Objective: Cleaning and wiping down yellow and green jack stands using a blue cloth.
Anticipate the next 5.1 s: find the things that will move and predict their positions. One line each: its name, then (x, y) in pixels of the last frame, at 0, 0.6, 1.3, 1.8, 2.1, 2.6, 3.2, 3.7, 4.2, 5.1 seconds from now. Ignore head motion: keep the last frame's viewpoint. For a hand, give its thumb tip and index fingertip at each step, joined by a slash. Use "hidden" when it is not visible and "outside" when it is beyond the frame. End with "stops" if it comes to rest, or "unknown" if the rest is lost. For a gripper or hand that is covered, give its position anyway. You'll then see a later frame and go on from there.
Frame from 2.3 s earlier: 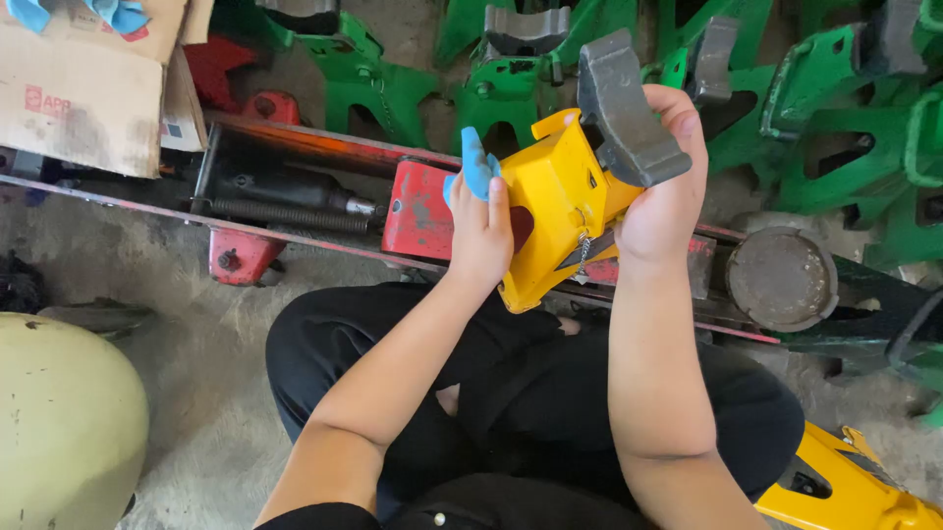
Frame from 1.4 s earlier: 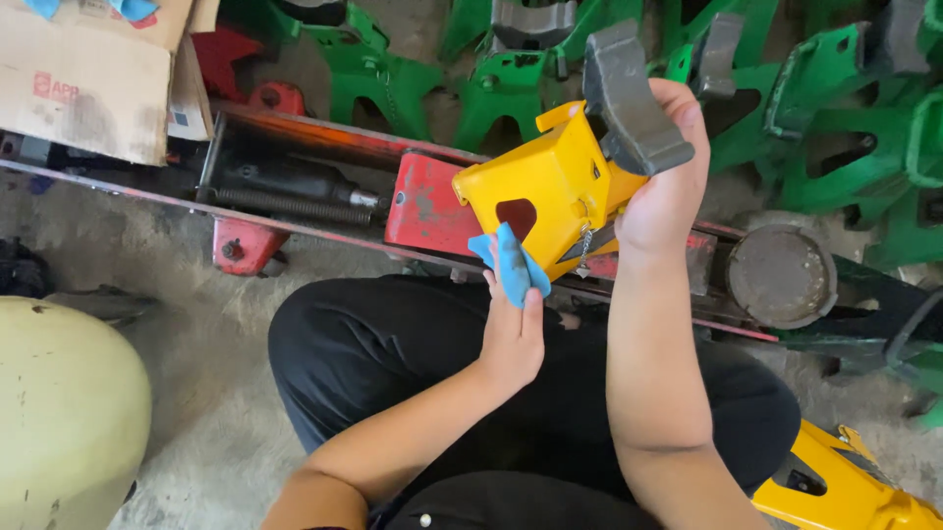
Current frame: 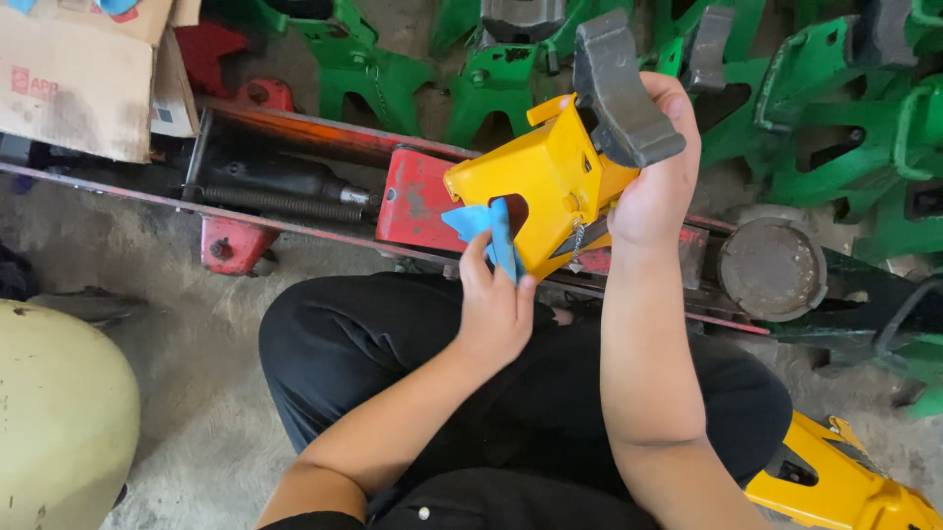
blue cloth: (488, 233) (491, 235) (509, 246) (497, 261) (499, 258) (534, 232) (498, 261) (548, 222) (491, 179) (484, 219)
left hand: (528, 278)/(511, 240) (514, 277)/(516, 241) (538, 298)/(541, 266) (538, 305)/(519, 258) (544, 312)/(512, 250) (559, 312)/(552, 256) (547, 321)/(516, 263) (572, 299)/(570, 240) (521, 235)/(509, 192) (533, 273)/(507, 228)

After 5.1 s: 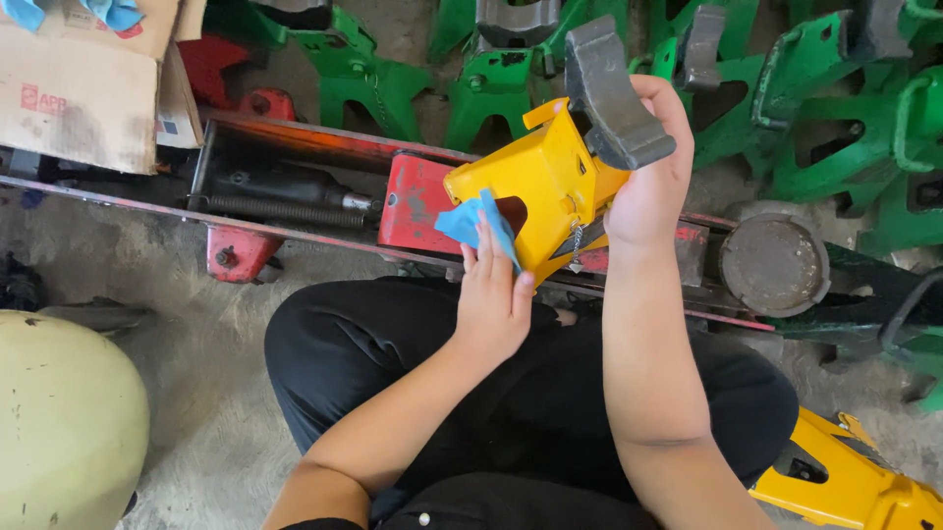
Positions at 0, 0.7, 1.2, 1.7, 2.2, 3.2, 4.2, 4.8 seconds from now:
blue cloth: (479, 224) (454, 204) (435, 182) (441, 187) (472, 225) (490, 268) (475, 232) (486, 254)
left hand: (528, 276)/(502, 233) (508, 245)/(482, 207) (487, 212)/(465, 195) (481, 221)/(469, 192) (494, 256)/(495, 238) (511, 314)/(507, 291) (512, 282)/(496, 239) (524, 304)/(510, 265)

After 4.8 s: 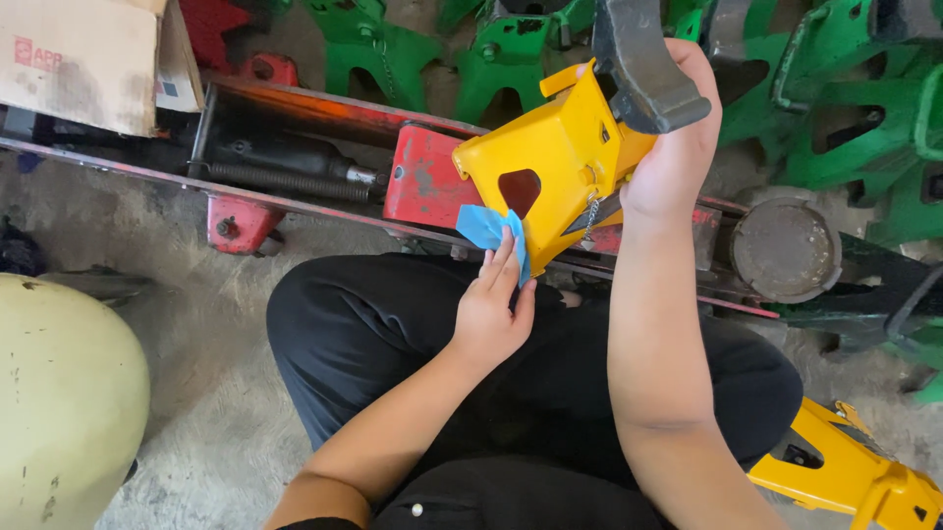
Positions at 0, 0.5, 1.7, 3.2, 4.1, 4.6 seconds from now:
yellow jack stand: (572, 143) (569, 147) (581, 188) (577, 176) stops
blue cloth: (494, 233) (483, 186) (529, 124) (529, 164) (519, 177) (523, 177)
left hand: (531, 285)/(518, 244) (559, 265)/(509, 208) (468, 207)/(517, 150) (523, 222)/(529, 174) (480, 224)/(515, 197) (521, 203)/(520, 182)
right hand: (664, 76)/(636, 56) (659, 91)/(599, 46) (597, 127)/(685, 111) (613, 132)/(738, 78) (607, 128)/(756, 73) (607, 119)/(759, 71)

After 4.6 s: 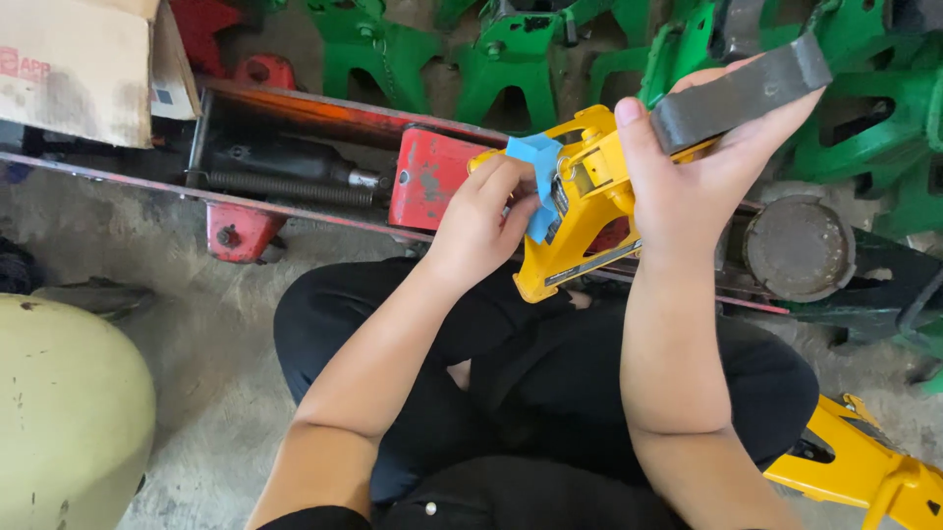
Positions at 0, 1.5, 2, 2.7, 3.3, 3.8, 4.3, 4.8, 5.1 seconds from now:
blue cloth: (538, 177) (507, 205) (473, 174) (392, 127) (485, 210) (498, 203) (466, 241) (440, 231) (417, 182)
left hand: (535, 204)/(534, 183) (497, 193)/(497, 187) (462, 147)/(468, 150) (381, 111)/(387, 110) (487, 206)/(498, 205) (503, 223)/(488, 208) (460, 233)/(473, 207) (449, 212)/(451, 212) (425, 153)/(427, 164)

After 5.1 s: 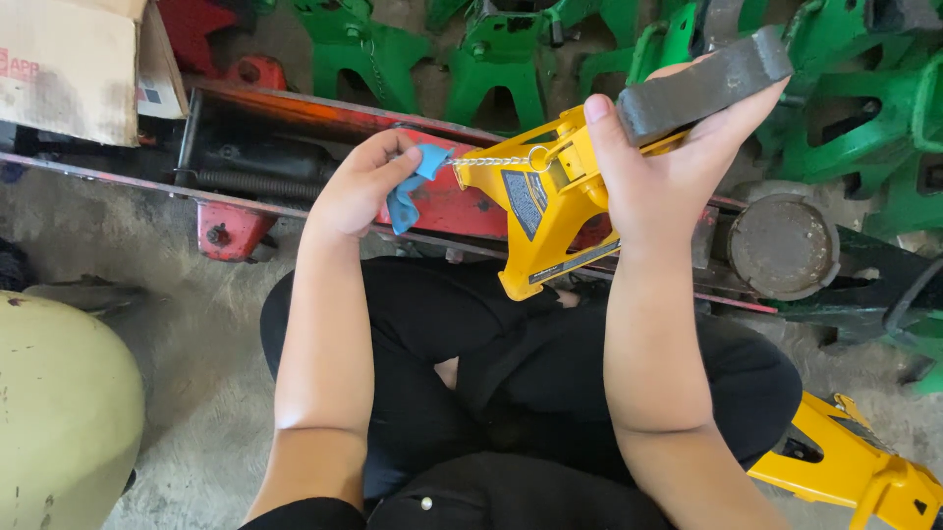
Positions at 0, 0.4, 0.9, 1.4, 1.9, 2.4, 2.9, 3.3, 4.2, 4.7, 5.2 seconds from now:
blue cloth: (413, 183) (426, 165) (446, 183) (462, 183) (457, 206) (447, 199) (474, 183) (469, 181) (475, 197) (474, 181) (465, 189)
left hand: (420, 154)/(422, 165) (410, 151)/(422, 141) (431, 174)/(418, 162) (449, 191)/(440, 172) (458, 177)/(464, 186) (451, 164)/(449, 178) (462, 185)/(476, 162) (457, 168)/(458, 166) (469, 185)/(468, 174) (465, 177)/(485, 163) (459, 163)/(484, 165)

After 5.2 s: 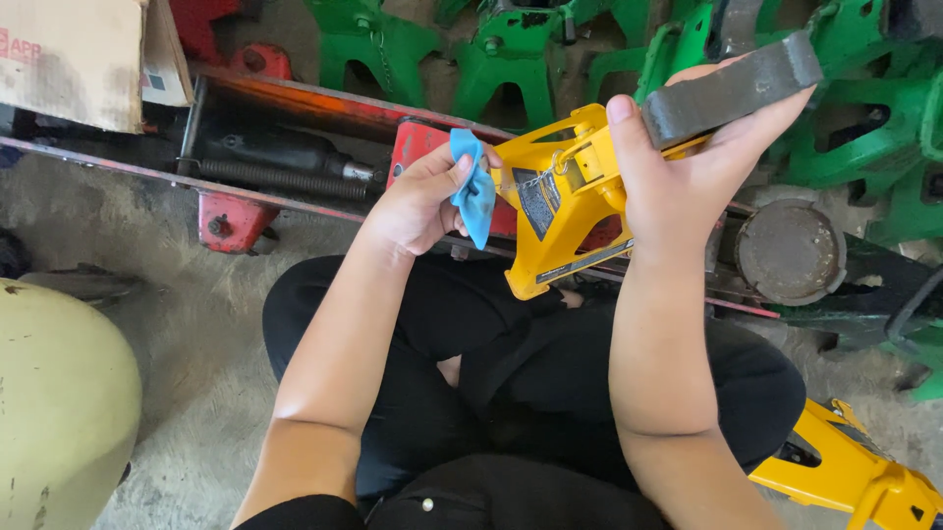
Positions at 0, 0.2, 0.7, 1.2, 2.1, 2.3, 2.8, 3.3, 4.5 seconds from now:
yellow jack stand: (589, 172) (589, 172) (590, 171) (589, 171) (586, 174) (585, 176) (589, 175) (589, 176) (699, 219)
blue cloth: (473, 185) (476, 187) (456, 176) (456, 182) (460, 185) (460, 207) (459, 189) (456, 181) (437, 188)
left hand: (468, 159)/(493, 161) (476, 161)/(492, 160) (462, 157)/(468, 152) (453, 157)/(464, 170) (450, 155)/(474, 178) (466, 157)/(476, 181) (455, 154)/(477, 176) (451, 147)/(479, 170) (443, 152)/(465, 170)
right hand: (622, 115)/(800, 67) (622, 117)/(797, 70) (625, 121)/(800, 68) (625, 128)/(794, 70) (617, 113)/(786, 68) (616, 113)/(777, 68) (619, 112)/(791, 70) (619, 114)/(789, 70) (813, 177)/(932, 155)

